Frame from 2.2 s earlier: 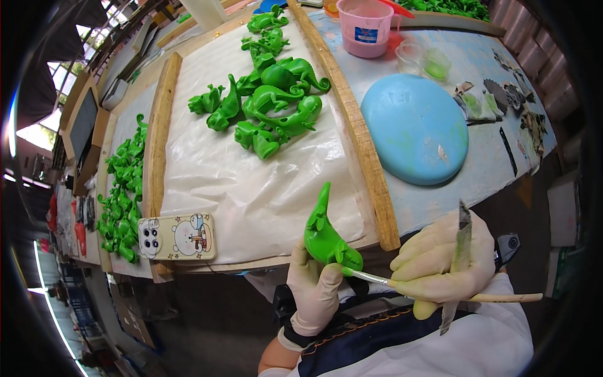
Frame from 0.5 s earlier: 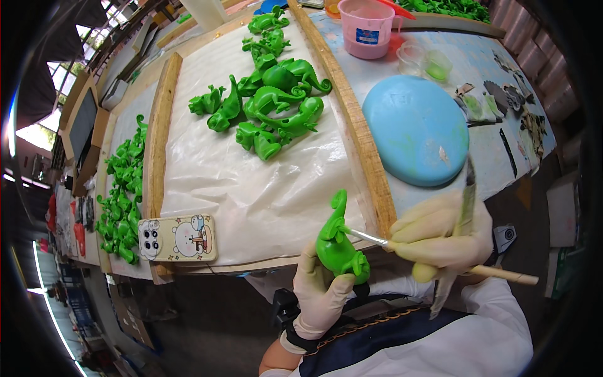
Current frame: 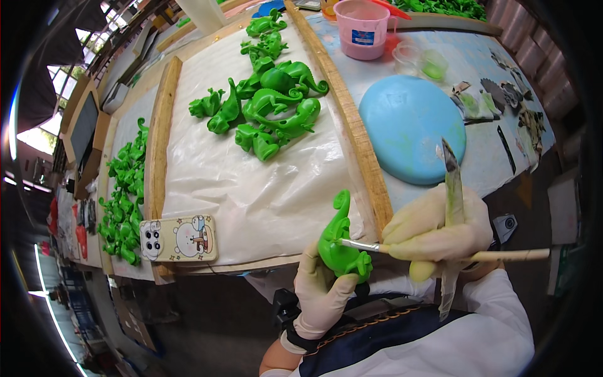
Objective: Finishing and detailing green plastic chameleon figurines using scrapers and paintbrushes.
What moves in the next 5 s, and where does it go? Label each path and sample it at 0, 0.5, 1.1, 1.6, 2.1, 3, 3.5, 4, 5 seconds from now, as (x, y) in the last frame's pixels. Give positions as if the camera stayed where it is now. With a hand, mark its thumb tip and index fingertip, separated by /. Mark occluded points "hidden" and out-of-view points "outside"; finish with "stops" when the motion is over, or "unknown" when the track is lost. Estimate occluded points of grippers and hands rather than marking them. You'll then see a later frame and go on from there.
green plastic chameleon figurine: (337, 249) (337, 246) (340, 247) (337, 248) (345, 248) (341, 256) (316, 253) (304, 234) (311, 230)
wooden-handled paintbrush: (441, 254) (443, 256) (455, 233) (457, 256) (458, 229) (449, 259) (508, 133) (479, 43) (468, 59)
tape-wrapped metal scraper blade: (454, 224) (455, 225) (470, 211) (467, 228) (475, 209) (466, 235) (525, 171) (486, 67) (466, 82)
left hand: (355, 275)/(326, 235) (358, 273)/(326, 237) (366, 275)/(331, 237) (362, 270)/(326, 240) (366, 276)/(335, 237) (341, 280)/(339, 237) (282, 266)/(351, 237) (269, 246)/(333, 221) (276, 251)/(338, 214)
right hand: (414, 285)/(407, 249) (418, 296)/(413, 255) (436, 273)/(414, 232) (417, 288)/(424, 250) (447, 267)/(425, 227) (410, 294)/(406, 256) (514, 129)/(505, 122) (481, 40)/(473, 39) (469, 58)/(463, 60)

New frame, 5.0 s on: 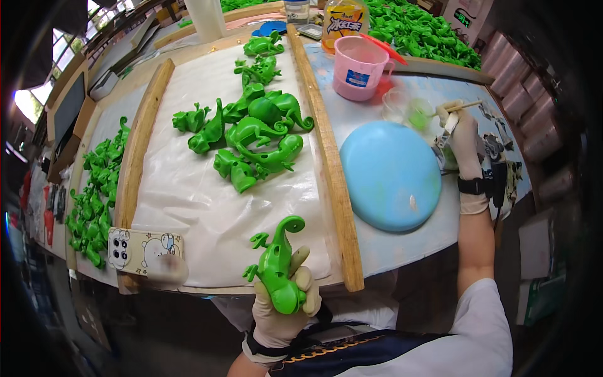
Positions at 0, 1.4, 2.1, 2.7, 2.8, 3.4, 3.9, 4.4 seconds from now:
green plastic chameleon figurine: (278, 267) (283, 289) (294, 296) (290, 296) (292, 295) (290, 293) (292, 293) (281, 290)
wooden-handled paintbrush: (452, 109) (418, 278) (390, 321) (381, 327) (387, 325) (395, 318) (410, 306) (421, 287)
tape-wrapped metal scraper blade: (447, 132) (441, 267) (407, 298) (408, 309) (423, 307) (432, 297) (442, 298) (449, 288)
left hand: (243, 284)/(305, 253) (246, 310)/(307, 263) (265, 313)/(315, 268) (262, 310)/(307, 284) (271, 309)/(308, 286) (281, 323)/(283, 266) (301, 328)/(276, 272) (295, 327)/(262, 268)
right hand: (454, 109)/(447, 110) (438, 289)/(423, 273) (383, 337)/(368, 318) (371, 343)/(365, 324) (375, 342)/(369, 326) (386, 338)/(379, 316) (419, 331)/(400, 306) (447, 308)/(424, 286)

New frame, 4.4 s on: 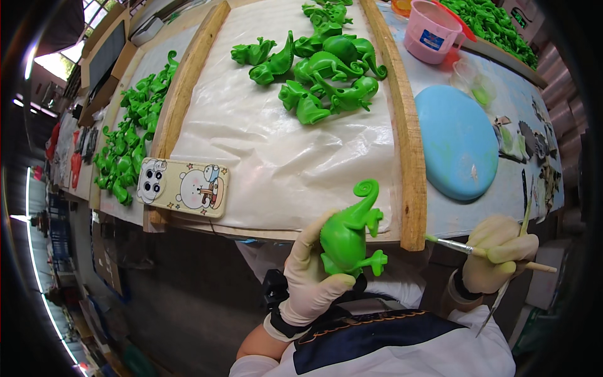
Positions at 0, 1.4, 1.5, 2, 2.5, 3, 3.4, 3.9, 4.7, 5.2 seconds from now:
green plastic chameleon figurine: (345, 238) (299, 217) (293, 220) (276, 238) (274, 241) (273, 236) (274, 218) (272, 223) (219, 173) (173, 66)
wooden-handled paintbrush: (490, 254) (494, 231) (493, 231) (491, 231) (490, 230) (489, 225) (499, 194) (509, 184) (496, 191) (483, 183)
tape-wrapped metal scraper blade: (514, 259) (508, 250) (507, 251) (505, 251) (504, 251) (501, 247) (512, 222) (520, 210) (513, 216) hidden
left hand: (355, 283)/(324, 210) (251, 248)/(332, 204) (247, 257)/(326, 205) (266, 285)/(299, 208) (269, 291)/(294, 219) (268, 279)/(300, 231) (296, 252)/(272, 218) (279, 253)/(248, 223) (198, 194)/(191, 178) (150, 95)/(155, 76)
right hand: (510, 280)/(490, 254) (510, 242)/(499, 225) (509, 242)/(498, 225) (507, 242)/(496, 225) (506, 240)/(493, 222) (505, 235)/(493, 217) (518, 200)/(502, 188) (527, 187)/(511, 182) (512, 191)/(502, 192) (510, 197)/(498, 190)

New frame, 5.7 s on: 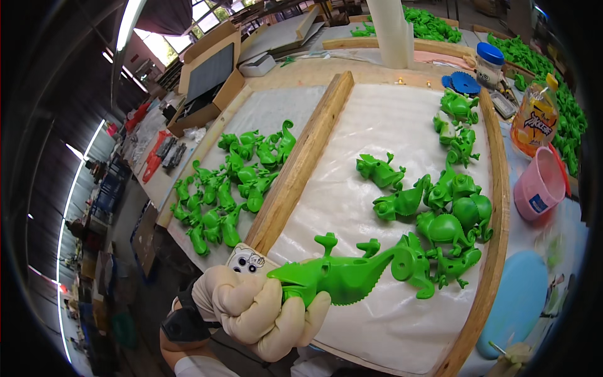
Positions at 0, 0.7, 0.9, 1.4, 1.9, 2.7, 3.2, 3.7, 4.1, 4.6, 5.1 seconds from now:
green plastic chameleon figurine: (344, 277) (337, 292) (336, 293) (333, 292) (331, 314) (287, 107) (305, 100) (291, 113) stops
green plastic chameleon figurine: (380, 172) (380, 172) (380, 172) (380, 172) (380, 172) (380, 172) (380, 172) (368, 158) (389, 347) outside outside
wooden-handled paintbrush: (505, 353) (504, 361) (505, 362) (503, 368) (500, 375) (500, 365) hidden hidden hidden hidden hidden
left hand: (312, 271)/(327, 293) (309, 286)/(323, 309) (300, 293)/(316, 310) (294, 300)/(307, 274) (302, 340)/(308, 284) (292, 107)/(279, 116) (306, 105)/(302, 103) (362, 171)/(358, 150) (355, 326)/(400, 311) (360, 375)/(419, 376) outside/(423, 372)

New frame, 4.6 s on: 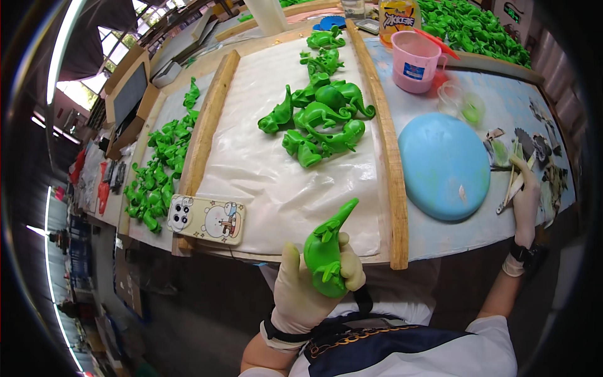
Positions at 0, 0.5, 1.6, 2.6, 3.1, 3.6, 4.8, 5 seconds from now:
green plastic chameleon figurine: (324, 253) (336, 248) (363, 251) (378, 275) (377, 279) (377, 277) (370, 273) (371, 271)
wooden-handled paintbrush: (516, 183) (503, 169) stops
tape-wrapped metal scraper blade: (512, 179) (544, 188) (497, 223) (438, 277) (435, 274) (445, 267) (430, 294) (441, 288)
left hand: (277, 244)/(346, 236) (312, 256)/(356, 236) (356, 269)/(362, 245) (364, 289)/(381, 264) (360, 290)/(386, 273) (360, 289)/(384, 274) (348, 278)/(382, 264) (347, 275)/(383, 263)
right hand: (521, 180)/(518, 159) (542, 178)/(543, 161) (482, 209)/(482, 202) (413, 287)/(410, 267) (416, 287)/(409, 265) (433, 287)/(418, 261) (413, 306)/(407, 289) (426, 306)/(419, 285)

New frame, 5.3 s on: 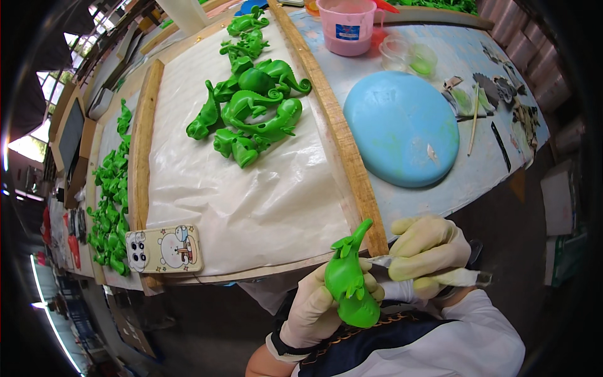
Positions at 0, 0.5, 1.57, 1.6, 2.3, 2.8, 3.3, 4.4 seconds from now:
green plastic chameleon figurine: (347, 276) (348, 284) (340, 276) (340, 276) (336, 276) (331, 273) (330, 281) (327, 277)
tape-wrapped metal scraper blade: (432, 272) (414, 282) (416, 296) (416, 296) (414, 292) (416, 294) (405, 307) (416, 298)
left hand: (315, 294)/(364, 262) (313, 293)/(366, 269) (297, 285)/(355, 258) (298, 285)/(355, 259) (285, 284)/(355, 261) (285, 287)/(346, 253) (280, 295)/(349, 257) (280, 298)/(347, 258)
right hand: (416, 284)/(399, 263) (387, 298)/(377, 278) (387, 311)/(380, 299) (386, 310)/(378, 298) (394, 310)/(381, 296) (395, 308)/(386, 294) (375, 311)/(367, 307) (380, 306)/(372, 298)

